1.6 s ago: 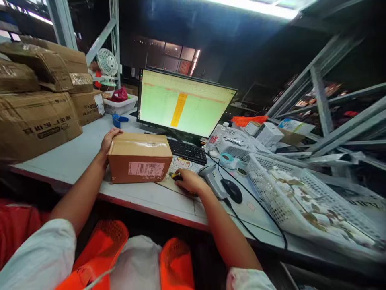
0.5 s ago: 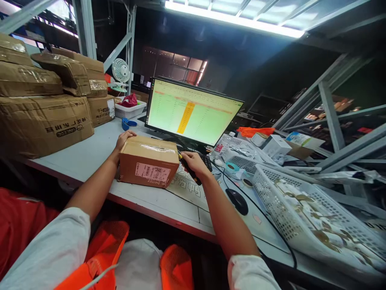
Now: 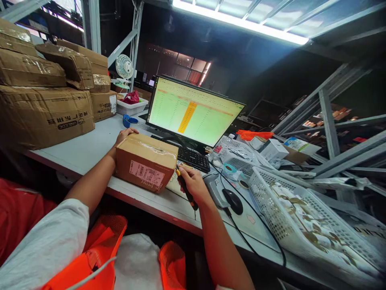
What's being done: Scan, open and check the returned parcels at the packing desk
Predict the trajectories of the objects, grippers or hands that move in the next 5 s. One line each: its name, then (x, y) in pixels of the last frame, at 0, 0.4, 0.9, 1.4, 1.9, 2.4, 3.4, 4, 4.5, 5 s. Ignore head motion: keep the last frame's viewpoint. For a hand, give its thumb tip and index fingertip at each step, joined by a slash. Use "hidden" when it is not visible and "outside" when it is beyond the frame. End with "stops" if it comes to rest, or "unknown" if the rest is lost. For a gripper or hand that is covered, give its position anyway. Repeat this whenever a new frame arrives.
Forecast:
brown cardboard parcel with pink lettering: (146, 162) (145, 152) (154, 160) (157, 158) (152, 163) (154, 163) (157, 160) (162, 158) stops
black and yellow utility knife: (186, 189) (189, 198) (191, 180) (194, 188) (175, 129) (183, 149) (198, 190) stops
left hand: (133, 131)/(136, 133) (142, 169)/(137, 155) (153, 150)/(152, 141) (155, 153)/(153, 143) (155, 158)/(150, 148) (155, 154)/(148, 150) (164, 161)/(155, 157) (168, 156)/(158, 155) (165, 140)/(155, 141) (149, 165)/(150, 163)
right hand: (177, 167)/(174, 173) (187, 175)/(183, 177) (182, 161)/(180, 157) (183, 167)/(181, 160) (144, 130)/(142, 130) unknown

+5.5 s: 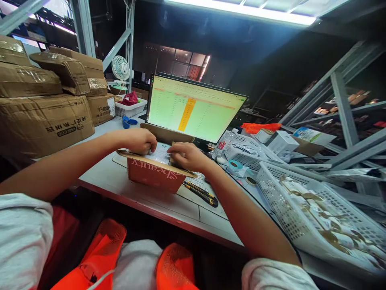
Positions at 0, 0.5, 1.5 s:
left hand: (148, 146)/(152, 154) (128, 139)/(134, 139) (124, 145)/(121, 143)
right hand: (175, 153)/(167, 155) (195, 156)/(187, 147) (209, 156)/(195, 149)

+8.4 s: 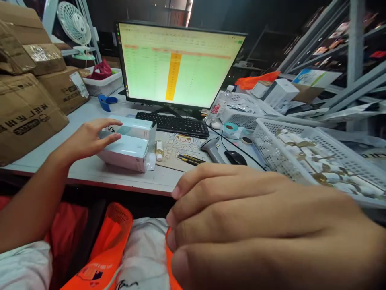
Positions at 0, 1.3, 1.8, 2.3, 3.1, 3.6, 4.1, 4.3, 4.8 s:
large pale blue and pink product box: (124, 151) (49, 124) (47, 126) (45, 128) (46, 133) (80, 140) (123, 149) (134, 173) (137, 165)
small white card: hidden (114, 155) (114, 155) (110, 155) (187, 145) hidden hidden hidden hidden
left hand: (122, 136)/(122, 125) (46, 146)/(44, 132) (39, 142)/(50, 135) (37, 148)/(46, 140) (32, 150)/(49, 140) unknown

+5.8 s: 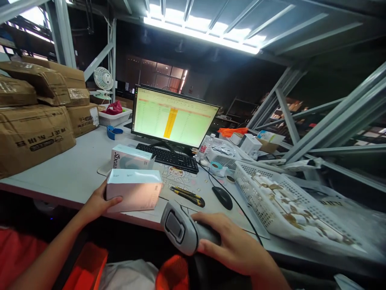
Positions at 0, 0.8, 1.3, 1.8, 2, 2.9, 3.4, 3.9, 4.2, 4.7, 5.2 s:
grey barcode scanner: (187, 231) (201, 189) stops
large pale blue and pink product box: (134, 190) (157, 206) hidden hidden hidden hidden hidden hidden hidden hidden hidden
small pink and blue Sbeauty box: (131, 158) (131, 158) (128, 165) (132, 163) (135, 165) (147, 181) hidden hidden hidden hidden hidden
left hand: (121, 195)/(116, 181) (135, 213)/(136, 184) (116, 145)/(111, 137) (123, 169)/(120, 153) (121, 172)/(117, 162) (127, 184)/(125, 177) (141, 188)/(137, 158) (120, 180)/(119, 170) (121, 184)/(120, 174) (118, 182)/(121, 175) (117, 180)/(120, 176)
right hand: (195, 243)/(188, 218) (184, 227)/(185, 187) unknown

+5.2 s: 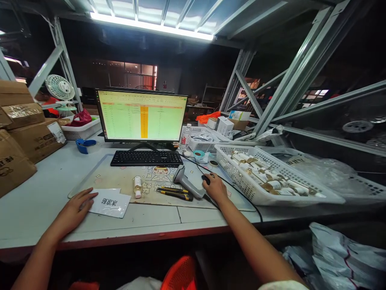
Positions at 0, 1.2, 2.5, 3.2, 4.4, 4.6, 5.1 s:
left hand: (93, 200)/(97, 193) (176, 169)/(172, 171) (177, 170)/(174, 171) (177, 170)/(174, 170) (177, 169)/(174, 170) (177, 170)/(173, 171) (159, 161)/(156, 162)

